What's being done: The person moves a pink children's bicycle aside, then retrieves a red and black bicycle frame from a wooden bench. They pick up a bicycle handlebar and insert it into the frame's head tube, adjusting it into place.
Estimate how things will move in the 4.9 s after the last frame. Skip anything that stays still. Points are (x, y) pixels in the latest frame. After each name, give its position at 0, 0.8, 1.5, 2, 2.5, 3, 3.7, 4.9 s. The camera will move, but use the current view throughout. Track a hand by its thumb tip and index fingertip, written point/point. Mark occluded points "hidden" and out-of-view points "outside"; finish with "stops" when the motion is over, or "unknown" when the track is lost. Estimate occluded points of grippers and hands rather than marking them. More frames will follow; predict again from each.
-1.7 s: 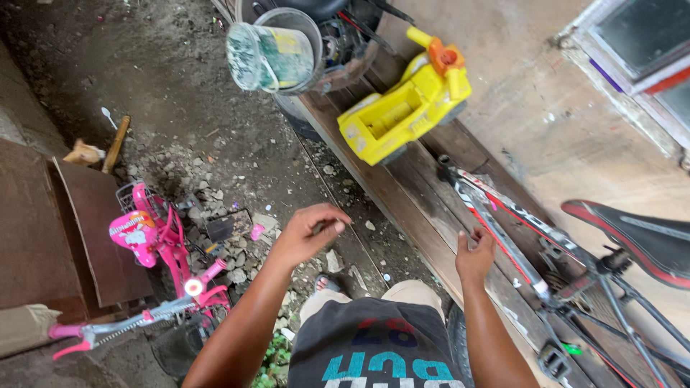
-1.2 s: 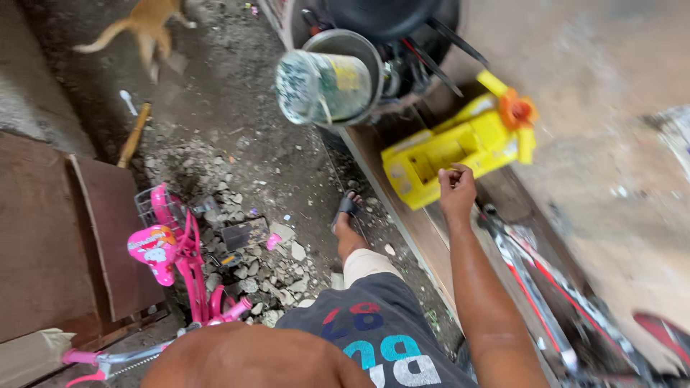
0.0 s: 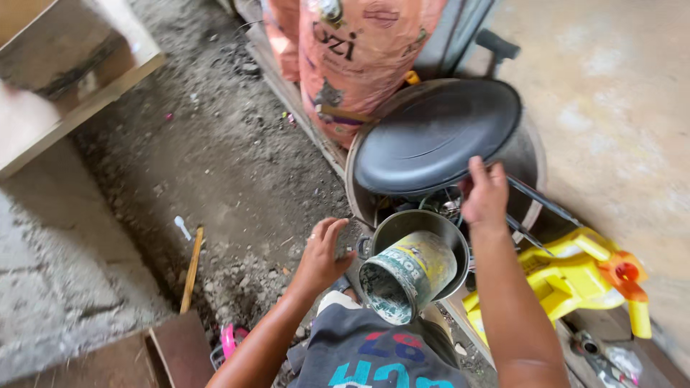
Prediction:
round black tray: (437, 137) (256, 266) (255, 268) (337, 163) (410, 108) (400, 139) (378, 152) (378, 152)
black and red bicycle fork: (507, 216) (469, 176) (460, 172) (579, 188) outside outside outside outside
red and black bicycle frame with saddle: (609, 372) (609, 372) (609, 372) (609, 372) (609, 372) (609, 372) (609, 372) outside
left hand: (354, 253)/(344, 223) (221, 300)/(217, 297) (213, 317)/(206, 315) (302, 182)/(301, 174) (376, 121)/(365, 116) (378, 175)/(357, 162) outside outside
right hand: (475, 159)/(476, 162) (468, 196)/(481, 185) (477, 199)/(486, 194) (577, 271)/(590, 272) outside outside outside outside

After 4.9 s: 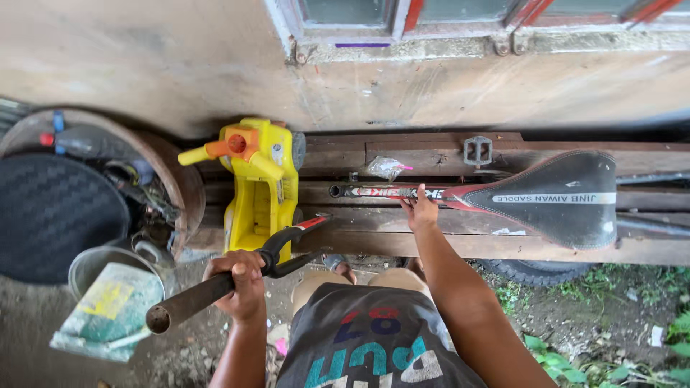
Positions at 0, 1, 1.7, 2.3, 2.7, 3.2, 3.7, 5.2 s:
black and red bicycle fork: (264, 257) (353, 252) (400, 208) (400, 195) (417, 185) (435, 168) (439, 168) (422, 171)
red and black bicycle frame with saddle: (420, 194) (573, 172) (604, 164) (614, 151) (608, 153) (609, 153) (612, 152) (629, 147)
left hand: (241, 264)/(241, 269) (366, 236)/(360, 247) (415, 201)/(406, 196) (407, 198)/(398, 193) (423, 188)/(414, 180) (443, 169)/(438, 156) (449, 167)/(441, 157) (435, 185)/(420, 182)
right hand: (421, 181)/(419, 182) (587, 162)/(567, 160) (642, 164)/(608, 147) (630, 135)/(600, 132) (617, 138)/(594, 139) (620, 140)/(590, 134) (622, 140)/(591, 133) (634, 133)/(600, 133)

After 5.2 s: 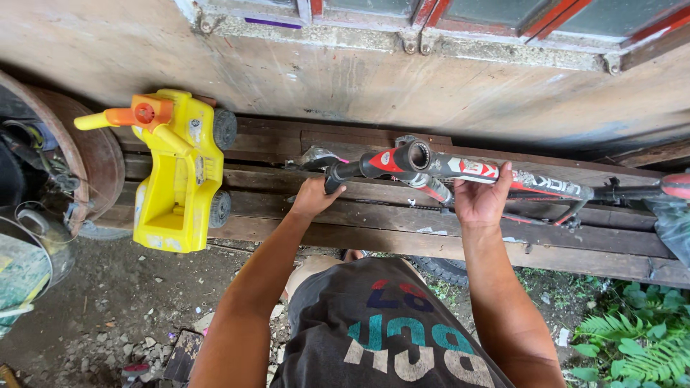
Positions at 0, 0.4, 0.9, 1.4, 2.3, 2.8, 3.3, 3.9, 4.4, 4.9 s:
black and red bicycle fork: (334, 175) (336, 177) (344, 177) (342, 181) (320, 185) (320, 175) (316, 187) (300, 218) (298, 217) (304, 212)
red and black bicycle frame with saddle: (509, 178) (507, 181) (507, 183) (484, 180) (448, 176) (447, 176) (435, 200) (424, 225) (423, 228) (435, 227)
left hand: (344, 190)/(332, 185) (338, 194)/(333, 184) (348, 193)/(344, 180) (350, 195)/(343, 186) (335, 194)/(326, 187) (340, 195)/(319, 146) (330, 195)/(320, 172) (322, 231)/(310, 204) (311, 233)/(295, 199) (312, 221)/(307, 214)
right hand: (512, 165)/(488, 161) (513, 169)/(488, 162) (510, 169)/(485, 168) (485, 166)/(462, 165) (436, 163)/(421, 165) (434, 165)/(420, 166) (416, 187)/(403, 184) (396, 217)/(386, 210) (394, 221)/(383, 216) (403, 218)/(390, 215)

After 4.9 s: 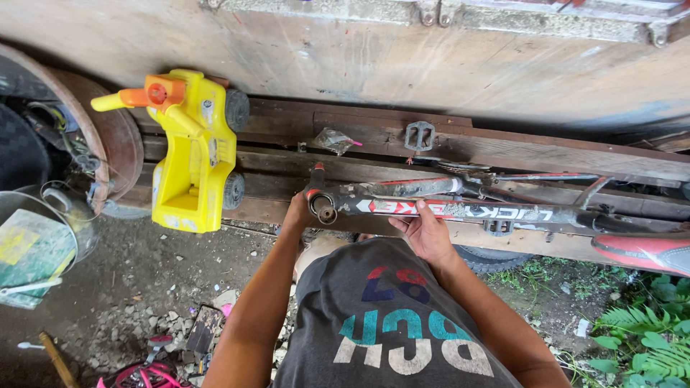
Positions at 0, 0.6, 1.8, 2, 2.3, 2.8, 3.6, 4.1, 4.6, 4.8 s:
black and red bicycle fork: (317, 194) (312, 194) (310, 193) (311, 196) (313, 193) (309, 194) (305, 192) (292, 189) (288, 188) (294, 190)
red and black bicycle frame with saddle: (453, 210) (445, 208) (444, 201) (448, 205) (445, 207) (446, 209) (435, 205) stops
left hand: (324, 203)/(319, 195) (321, 207)/(317, 195) (320, 201)/(310, 169) (321, 205)/(307, 168) (331, 209)/(324, 176) (330, 212)/(321, 183) (327, 212)/(316, 182) (318, 205)/(308, 177) stops
right hand: (421, 201)/(407, 198) (413, 201)/(398, 202) (411, 195)/(398, 191) (413, 199)/(399, 196) (410, 200)/(400, 195) (496, 220)/(517, 207) (544, 188)/(544, 189) (540, 187)/(534, 192) (543, 190)/(537, 190) (546, 188)/(538, 199)

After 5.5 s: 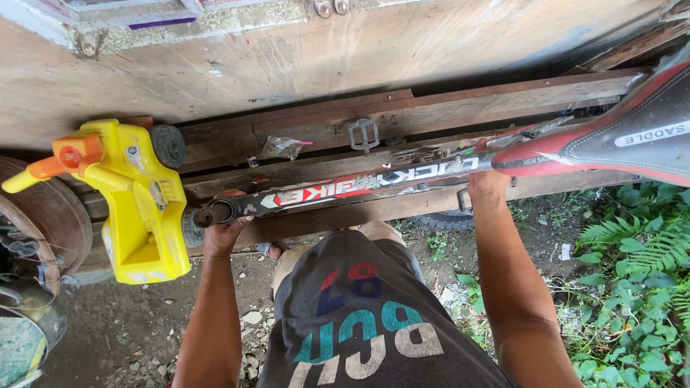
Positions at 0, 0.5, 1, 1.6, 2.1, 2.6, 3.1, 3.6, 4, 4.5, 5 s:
black and red bicycle fork: (218, 212) (232, 212) (235, 205) (243, 216) (230, 185) (230, 188) (230, 203) (222, 201) (222, 211) (225, 202) (236, 213)
red and black bicycle frame with saddle: (367, 182) (374, 186) (376, 188) (384, 204) (368, 171) (374, 170) (374, 181) (362, 166) (371, 181) (370, 181) (381, 190)
left hand: (256, 218)/(239, 195) (264, 221)/(247, 195) (266, 216)/(249, 190) (268, 229)/(255, 200) (256, 197)/(245, 175) (254, 198)/(243, 179) (259, 212)/(242, 190) (248, 209)/(234, 189) (253, 220)/(236, 195) (254, 212)/(238, 187) (264, 224)/(247, 196)
right hand: (482, 146)/(491, 145) (484, 148)/(481, 161) (481, 163)/(488, 159) (476, 176)/(482, 176) (473, 153)/(477, 150) (472, 153)/(476, 149) (473, 153)/(486, 144) (467, 134)/(476, 130) (468, 149)/(472, 146) (461, 158)/(466, 156) (464, 159)/(471, 161)

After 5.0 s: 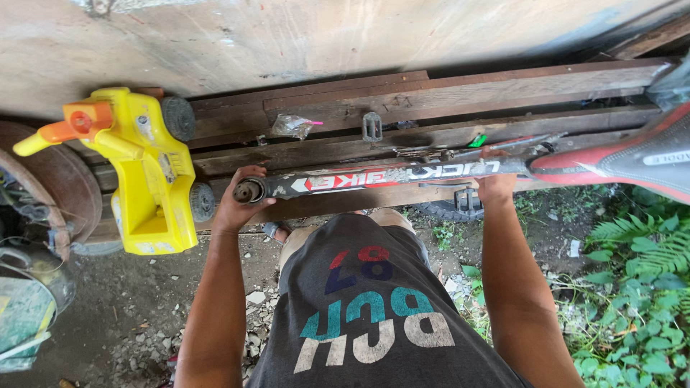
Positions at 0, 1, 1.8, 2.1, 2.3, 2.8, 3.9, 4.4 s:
black and red bicycle fork: (249, 191) (265, 201) (253, 175) (255, 176) (257, 167) (260, 161) (263, 154) (277, 161)
red and black bicycle frame with saddle: (397, 176) (412, 198) (407, 164) (405, 161) (406, 148) (410, 139) (408, 130) (417, 140)
left hand: (276, 203)/(261, 174) (278, 211)/(266, 184) (277, 189)/(257, 153) (277, 181)/(253, 158) (274, 174)/(254, 157) (277, 168)/(262, 150) (279, 165)/(257, 138) (277, 234)/(242, 216)
right hand: (486, 149)/(492, 151) (483, 164)/(487, 164) (485, 149)/(488, 145) (499, 149)/(490, 140) (488, 141)/(488, 139) (484, 136)/(488, 133) (483, 133)/(487, 129) (462, 189)/(475, 196)

